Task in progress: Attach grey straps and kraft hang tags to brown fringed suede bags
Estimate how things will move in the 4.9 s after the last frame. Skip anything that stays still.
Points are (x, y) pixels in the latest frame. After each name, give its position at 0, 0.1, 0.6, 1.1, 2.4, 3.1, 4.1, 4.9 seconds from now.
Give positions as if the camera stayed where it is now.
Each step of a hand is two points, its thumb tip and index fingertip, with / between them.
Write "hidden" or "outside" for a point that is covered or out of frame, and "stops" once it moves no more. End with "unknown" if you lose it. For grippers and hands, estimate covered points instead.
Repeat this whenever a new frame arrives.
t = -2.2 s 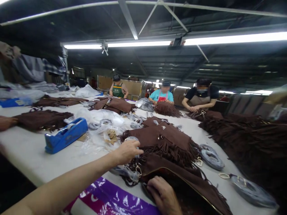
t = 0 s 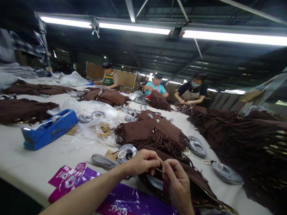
brown fringed suede bag: (179, 179) (186, 178) (177, 165) (181, 171) (178, 177) (176, 175) (180, 184) (171, 176)
coiled grey strap: (127, 153) (127, 153) (127, 153) (127, 153) (127, 153) (141, 158) (176, 210) hidden
left hand: (161, 163)/(160, 167) (162, 172)/(159, 174) (156, 161)/(154, 164) (154, 155)/(153, 160) (151, 161)/(156, 154) (132, 148)/(137, 146) (165, 167)/(163, 171) (153, 183)/(153, 186)
right hand: (166, 164)/(165, 168) (161, 157)/(161, 162) (163, 149)/(158, 150) (158, 154)/(158, 154) (152, 158)/(153, 164) (162, 196)/(160, 178) (187, 209)/outside (185, 179)/(186, 175)

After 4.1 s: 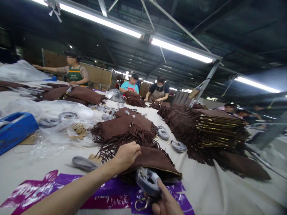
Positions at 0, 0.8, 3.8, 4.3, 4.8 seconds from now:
brown fringed suede bag: (150, 161) (145, 159) hidden hidden hidden
brown fringed suede bag: (126, 130) (126, 130) (131, 129) (138, 125) (130, 152)
left hand: (140, 153)/(138, 156) (131, 168)/(131, 171) (134, 122)/(132, 123) (144, 108)/(147, 106) (99, 150)/(104, 151)
right hand: (155, 177)/(147, 193) (154, 157)/(155, 154) unknown

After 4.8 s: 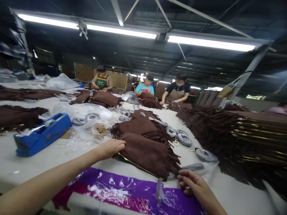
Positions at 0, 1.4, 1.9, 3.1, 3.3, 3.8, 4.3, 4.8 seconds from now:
brown fringed suede bag: (146, 154) (136, 147) stops
kraft hang tag: hidden hidden (99, 132) outside outside outside (201, 213) (202, 213)
right hand: (180, 177)/(179, 174) (110, 140)/(107, 142) (105, 128)/(106, 131) (206, 194)/(194, 177) (206, 184)/(198, 189) (186, 179)/(185, 182) (182, 172)/(182, 178) (179, 167)/(179, 174)

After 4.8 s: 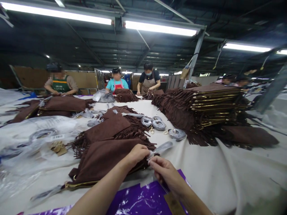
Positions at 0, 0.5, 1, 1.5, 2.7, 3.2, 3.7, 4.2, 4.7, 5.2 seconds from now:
kraft hang tag: (174, 204) (163, 189) (161, 184) (161, 186) (160, 187) (159, 174) hidden hidden hidden (157, 169)
left hand: (149, 154)/(148, 156) (148, 158)/(150, 157) (144, 156)/(147, 150) (145, 154)/(148, 150) (141, 156)/(146, 151) (139, 148)/(143, 137) (149, 150)/(148, 154) (150, 150)/(146, 154) (148, 150)/(146, 155) (149, 153)/(147, 155)
right hand: (150, 162)/(152, 168) (148, 155)/(149, 159) (150, 156)/(151, 161) (150, 159)/(150, 166) (146, 158)/(145, 160) (143, 154)/(143, 157) (148, 153)/(147, 154) (146, 153)/(147, 156) stops

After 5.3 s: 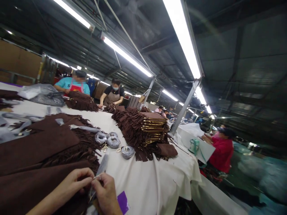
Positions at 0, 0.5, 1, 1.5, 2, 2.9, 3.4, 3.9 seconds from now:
brown fringed suede bag: (38, 188) (38, 188) (38, 188) (38, 188) (38, 188) (38, 188) (38, 188) outside
kraft hang tag: (97, 205) (92, 214) hidden hidden hidden hidden (91, 199) outside
left hand: (96, 180)/(93, 184) (89, 185)/(92, 184) (95, 185)/(93, 187) (91, 182)/(87, 184) (89, 177)/(91, 182) (95, 183)/(93, 185) (101, 177)/(106, 172) outside

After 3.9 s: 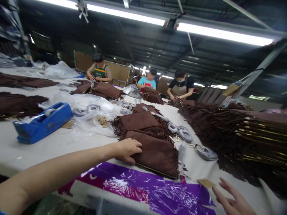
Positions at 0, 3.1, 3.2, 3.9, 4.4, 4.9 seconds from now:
brown fringed suede bag: (152, 154) (144, 146) (144, 146) (144, 146) (144, 146) (151, 148)
right hand: (212, 184)/(214, 177) (124, 113)/(126, 115) (135, 124)/(135, 126) (164, 159)/(160, 158) (198, 177)/(192, 174) (158, 164)/(155, 169)

